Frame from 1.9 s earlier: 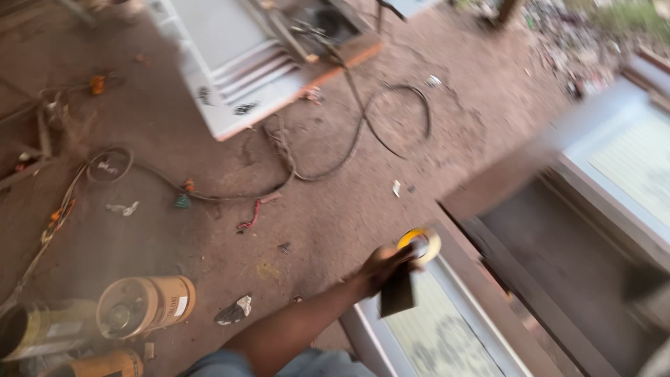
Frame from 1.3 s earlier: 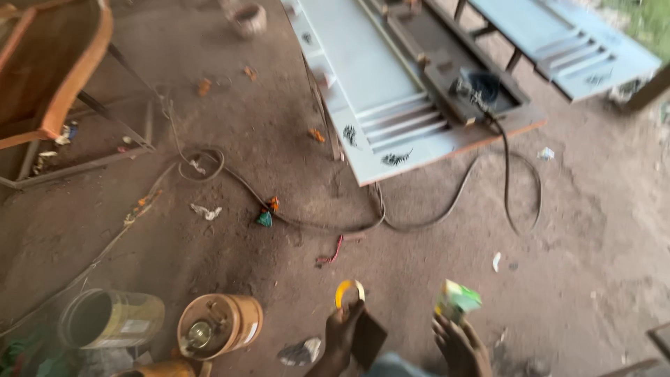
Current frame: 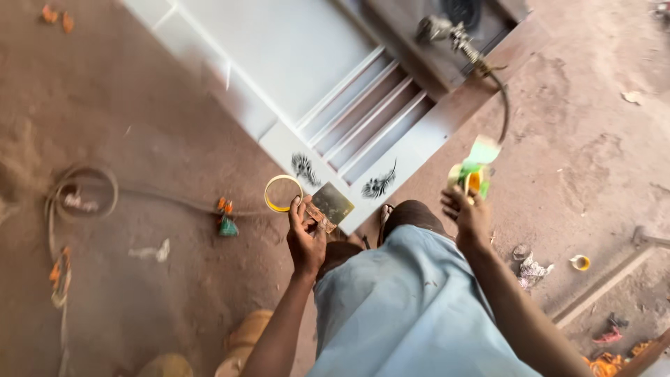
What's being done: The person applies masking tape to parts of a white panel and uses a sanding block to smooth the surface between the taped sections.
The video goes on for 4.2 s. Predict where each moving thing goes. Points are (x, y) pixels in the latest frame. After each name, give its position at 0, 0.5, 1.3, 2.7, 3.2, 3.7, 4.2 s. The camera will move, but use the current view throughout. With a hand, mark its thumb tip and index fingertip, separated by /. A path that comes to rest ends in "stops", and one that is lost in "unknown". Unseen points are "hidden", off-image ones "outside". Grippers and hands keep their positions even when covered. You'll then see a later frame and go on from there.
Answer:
cream masking tape roll with yellow core: (283, 194) (337, 71) (380, 73) (330, 243) (338, 241) (338, 247) (336, 248)
dark flat rectangular scraper: (329, 206) (380, 102) (392, 72) stops
stack of tape rolls in green wrapper: (472, 177) (471, 110) (461, 105) (435, 124) stops
left hand: (324, 218)/(296, 196) (376, 105)/(350, 75) (400, 98)/(384, 94) (331, 267)/(320, 253) (337, 267)/(326, 252) (334, 273)/(327, 256) (328, 272)/(321, 255)
right hand: (461, 188)/(458, 185) (451, 128)/(461, 119) (458, 122)/(463, 120) (349, 250)/(350, 238) (357, 240)/(358, 232) (363, 244)/(362, 234) (358, 250)/(361, 239)

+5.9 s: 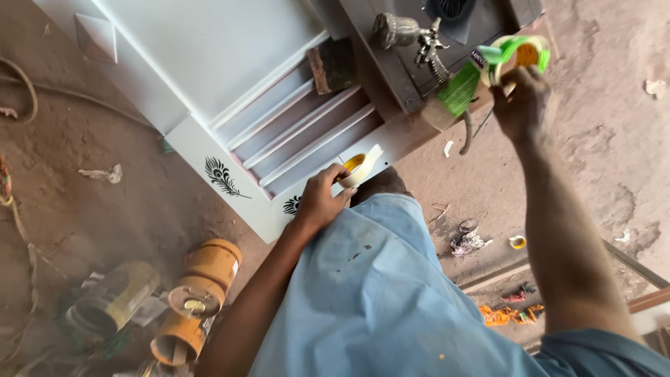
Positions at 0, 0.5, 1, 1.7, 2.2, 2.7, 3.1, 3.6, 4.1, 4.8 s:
cream masking tape roll with yellow core: (355, 170) (360, 169) (360, 168) (358, 169) (360, 167) (437, 210) (312, 219) (261, 250) (231, 255) (236, 229)
dark flat rectangular scraper: (334, 66) (334, 66) (334, 66) (334, 95) (378, 138) (375, 136) (387, 134) stops
left hand: (354, 188)/(345, 173) (361, 188)/(354, 173) (371, 180)/(360, 165) (369, 181)/(360, 174) (371, 179)/(364, 170) (422, 222)/(423, 211) (321, 246)/(316, 225) (254, 280)/(253, 261) (225, 264)/(229, 247) (240, 234)/(249, 215)
right hand: (491, 86)/(499, 80) (378, 153)/(379, 153) (381, 134)/(392, 124) (334, 95)/(336, 82) (382, 143)/(372, 114) (368, 144)/(367, 118) (352, 179)/(350, 170) (287, 228)/(289, 227) (341, 171)/(347, 172) (338, 159)/(343, 162)

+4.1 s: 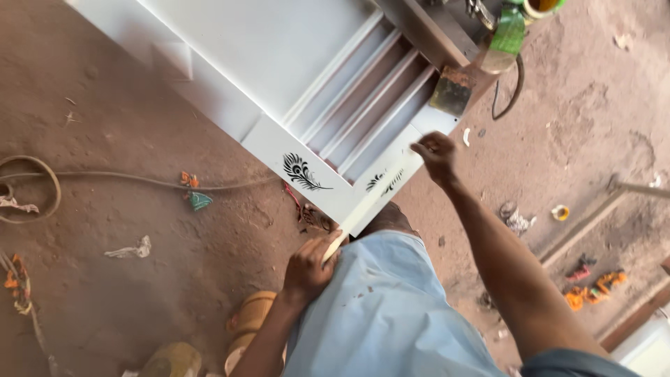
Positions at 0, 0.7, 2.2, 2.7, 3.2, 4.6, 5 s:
cream masking tape roll with yellow core: (331, 249) (328, 222) (321, 223) (333, 228) hidden (353, 260) (389, 228)
left hand: (337, 249)/(339, 227) (334, 225)/(338, 203) (337, 229)/(339, 206) (340, 231)/(336, 212) (308, 249)/(304, 231) (364, 272)/(361, 257) (400, 230)/(392, 209)
right hand: (413, 141)/(419, 141) (409, 128)/(414, 131) (380, 193)/(392, 144) (342, 251)/(340, 202) (264, 224)/(269, 184) (366, 232)/(367, 232) (403, 166)/(408, 165)

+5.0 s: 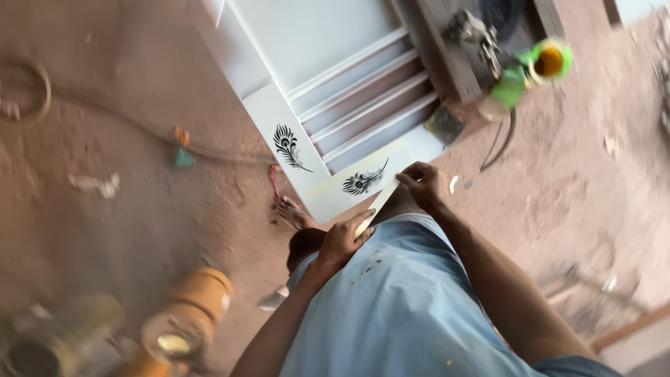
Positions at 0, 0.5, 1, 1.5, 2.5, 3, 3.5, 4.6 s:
cream masking tape roll with yellow core: (362, 224) (421, 204) (422, 196) (422, 197) (431, 196) (427, 195) (425, 195) (421, 190)
dark flat rectangular scraper: (446, 123) (446, 123) (446, 123) (446, 123) (446, 123) (445, 123) (407, 162) (405, 161)
left hand: (373, 227)/(372, 206) (433, 199)/(412, 176) (439, 193)/(414, 174) (438, 192)/(413, 174) (445, 189)/(418, 177) (438, 192)/(428, 179) (439, 193)/(434, 180) (451, 178)/(447, 169)
right hand: (394, 173)/(398, 174) (402, 142)/(403, 141) (401, 144)/(401, 140) (397, 142)/(396, 114) (392, 135)/(393, 95) (444, 113)/(440, 106) (411, 170)/(399, 158) (410, 169)/(399, 159)

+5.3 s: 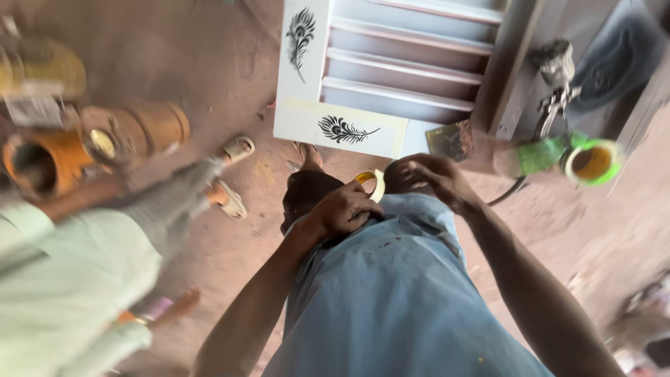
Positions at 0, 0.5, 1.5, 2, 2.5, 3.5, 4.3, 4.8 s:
cream masking tape roll with yellow core: (368, 186) (304, 168) (239, 99) (242, 98) (236, 102) (235, 108) (193, 115) (234, 113)
left hand: (366, 216)/(380, 211) (305, 177)/(318, 163) (242, 117)/(259, 106) (248, 114)/(267, 103) (247, 120)/(263, 106) (244, 130)/(251, 131) (199, 128)/(215, 117) (242, 121)/(261, 111)
right hand: (410, 167)/(406, 161) (370, 161)/(371, 162) (403, 140)/(422, 130) (307, 145)/(347, 114) (260, 141)/(281, 103) (253, 144)/(280, 104) (361, 156)/(363, 158) (395, 140)/(397, 142)

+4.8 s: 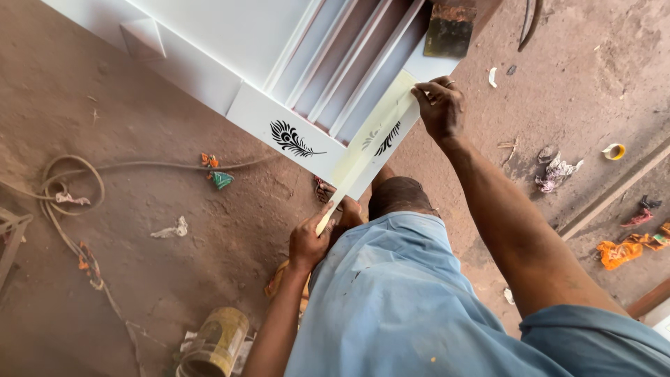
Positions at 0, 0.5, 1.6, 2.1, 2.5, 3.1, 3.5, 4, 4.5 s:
cream masking tape roll with yellow core: (323, 223) (318, 220) (324, 240) (347, 222) (335, 238) (336, 216) (335, 216) (328, 213) (336, 218)
left hand: (333, 220)/(331, 201) (334, 226)/(333, 203) (339, 255)/(348, 243) (360, 242)/(366, 224) (349, 235)/(345, 214) (347, 215)/(344, 192) (343, 220)/(344, 196) (343, 218)/(345, 195) (354, 227)/(356, 222)
right hand: (414, 90)/(417, 88) (410, 90)/(444, 56) (358, 183)/(359, 177) (365, 194)/(361, 192) (425, 110)/(430, 112) (416, 99)/(422, 95) (425, 118)/(414, 91) (418, 158)/(408, 155) (373, 215)/(350, 190)

